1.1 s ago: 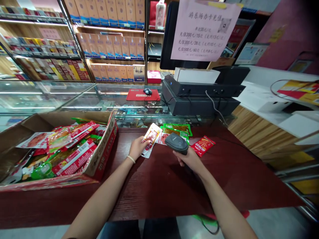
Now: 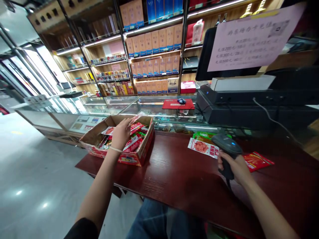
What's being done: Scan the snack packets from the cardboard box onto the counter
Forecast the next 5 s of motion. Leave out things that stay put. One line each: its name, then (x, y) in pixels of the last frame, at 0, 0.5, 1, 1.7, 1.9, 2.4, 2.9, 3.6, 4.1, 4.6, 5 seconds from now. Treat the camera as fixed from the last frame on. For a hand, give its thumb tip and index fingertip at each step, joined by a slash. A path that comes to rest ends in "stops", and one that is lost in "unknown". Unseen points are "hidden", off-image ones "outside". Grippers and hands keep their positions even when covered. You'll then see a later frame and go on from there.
handheld barcode scanner: (227, 147) (230, 145) (250, 144) (247, 146) (249, 145) (233, 146) (230, 147) (228, 147) (216, 153) (224, 148) (229, 148)
white and red snack packet: (134, 120) (127, 134) stops
white and red snack packet: (204, 147) (204, 147) (209, 150) (209, 150) (194, 141) (178, 142) (179, 141) (180, 139) (176, 138) (183, 135) (157, 118)
left hand: (130, 126)/(133, 119) (167, 132)/(169, 127) (211, 155)/(212, 144) (208, 153)/(203, 144) (195, 138)/(194, 136) (180, 134)/(183, 140) (178, 135)/(184, 136) (183, 138)/(181, 135) (180, 137)/(178, 134) (187, 135)/(183, 131) (154, 124)/(154, 118)
right hand: (218, 152)/(220, 157) (221, 149)/(225, 156) (240, 147)/(242, 152) (238, 148)/(239, 152) (239, 147)/(240, 153) (224, 149)/(227, 154) (222, 150)/(225, 154) (220, 151)/(226, 159) (211, 159)/(215, 158) (217, 152)/(224, 159) (219, 152)/(224, 160)

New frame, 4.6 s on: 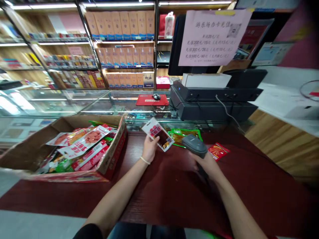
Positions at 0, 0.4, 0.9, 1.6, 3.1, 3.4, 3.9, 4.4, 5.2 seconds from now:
handheld barcode scanner: (195, 147) (199, 147) (199, 143) (232, 140) (191, 149) (184, 153) (187, 152) (197, 141) (172, 144)
white and red snack packet: (158, 134) (127, 119) (93, 132) (93, 132) (93, 132) (93, 132) (93, 132) (93, 132) hidden
green snack packet: (179, 140) (179, 140) (179, 140) (179, 141) (154, 138) (154, 137) (153, 136) (155, 131) (93, 136)
left hand: (160, 137)/(157, 131) (115, 131)/(115, 122) (126, 139)/(127, 131) (188, 148)/(190, 140) (153, 137)/(152, 134) (154, 138)/(153, 135) (155, 138)/(153, 136) (155, 133)/(152, 130) (102, 141)/(108, 134)
right hand: (189, 153)/(195, 159) (191, 153)/(195, 159) (191, 150)/(194, 154) (223, 143)/(222, 150) (187, 157)/(190, 149) (182, 163)/(182, 149) (184, 160)/(185, 150) (189, 148)/(193, 154) (162, 152)/(168, 158)

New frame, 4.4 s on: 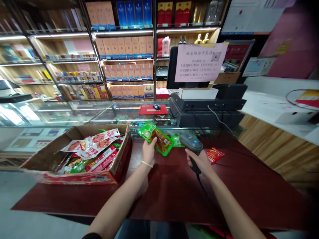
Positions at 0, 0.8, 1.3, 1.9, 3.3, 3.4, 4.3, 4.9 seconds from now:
handheld barcode scanner: (191, 143) (171, 146) (221, 156) (256, 168) (173, 146) (173, 147) (174, 141) (169, 143)
green snack packet: (156, 137) (98, 144) (113, 138) stops
red snack packet: (214, 155) (214, 155) (214, 155) (216, 155) (155, 142) (155, 142) (131, 130) (107, 137)
left hand: (157, 138)/(154, 136) (114, 146)/(118, 140) (179, 153)/(181, 149) (218, 168)/(212, 159) (152, 146)/(152, 140) (153, 146)/(153, 140) (120, 138)/(123, 133) (106, 142)/(107, 137)
right hand: (185, 150)/(189, 155) (164, 152)/(168, 158) (212, 162)/(216, 167) (246, 170)/(248, 176) (170, 153)/(173, 150) (170, 153)/(173, 153) (168, 148)/(172, 155) (162, 149)/(167, 156)

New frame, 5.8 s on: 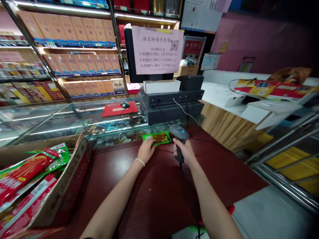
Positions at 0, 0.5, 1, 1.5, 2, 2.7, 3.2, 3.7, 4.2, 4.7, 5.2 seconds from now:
handheld barcode scanner: (179, 133) (177, 135) (161, 146) (152, 154) (152, 149) (107, 162) (82, 160) (118, 156) (141, 158) (127, 155) (73, 160)
green snack packet: (158, 138) (159, 146) (127, 151) (132, 149) (131, 150) (25, 159) outside stops
left hand: (156, 146)/(157, 141) (156, 151)/(153, 147) (125, 154)/(127, 151) (128, 157)/(127, 151) (128, 157)/(126, 150) outside outside (79, 183)/(90, 174) (114, 174)/(117, 171) (75, 176)/(84, 163) (33, 183)/(21, 169)
right hand: (173, 139)/(175, 143) (172, 140)/(173, 144) (156, 152)/(160, 158) (148, 164)/(153, 163) (146, 158)/(153, 161) (94, 180)/(105, 180) (72, 177)/(84, 179) (109, 169)/(121, 174) (134, 169)/(139, 173) (116, 167)/(128, 171) (59, 177)/(78, 180)

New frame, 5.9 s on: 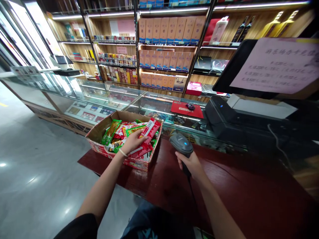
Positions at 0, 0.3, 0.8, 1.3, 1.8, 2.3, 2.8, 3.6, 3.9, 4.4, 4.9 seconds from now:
handheld barcode scanner: (181, 145) (176, 148) (209, 154) (277, 193) (278, 197) (253, 178) (207, 153) (192, 148) (192, 149) (210, 154) (225, 161)
green snack packet: (136, 129) (136, 129) (136, 129) (136, 129) (136, 129) (136, 129) (136, 129) (143, 127) (140, 121) (164, 135) (180, 137)
red snack packet: (149, 132) (152, 134) (176, 131) (215, 166) (228, 155) (225, 155) stops
left hand: (148, 137)/(148, 133) (148, 139)/(148, 137) (168, 140)/(170, 131) (205, 167)/(207, 167) (218, 161)/(222, 155) (209, 154)/(212, 152) (146, 126)/(146, 125) (140, 128)/(138, 126) (140, 125)/(134, 119) (158, 127)/(168, 130) (181, 138)/(179, 134)
right hand: (175, 152)/(178, 153) (171, 156)/(174, 148) (200, 160)/(204, 166) (262, 194)/(263, 204) (266, 196)/(265, 204) (243, 181)/(244, 189) (198, 157)/(201, 164) (185, 154)/(188, 160) (185, 154)/(188, 162) (201, 160)/(204, 169) (215, 166)/(218, 175)

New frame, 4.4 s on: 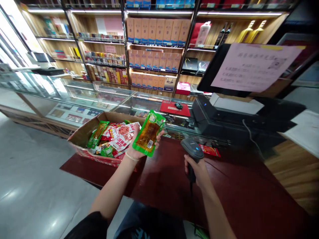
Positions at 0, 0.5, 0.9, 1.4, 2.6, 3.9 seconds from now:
handheld barcode scanner: (192, 149) (206, 155) (201, 160) (209, 161) (229, 163) (159, 135)
white and red snack packet: (125, 131) (125, 131) (125, 131) (125, 131) (125, 131) (127, 123)
green snack packet: (149, 133) (165, 135) (163, 135) (170, 136) (209, 155) (209, 155)
left hand: (143, 126)/(153, 129) (166, 136)/(165, 132) (167, 137)/(164, 133) (173, 140)/(171, 139) (197, 153)/(201, 149) (126, 127)/(127, 127)
right hand: (185, 155)/(188, 164) (197, 160)/(200, 168) (193, 166)/(197, 171) (203, 166)/(207, 172) (223, 166)/(225, 173) (153, 140)/(157, 144)

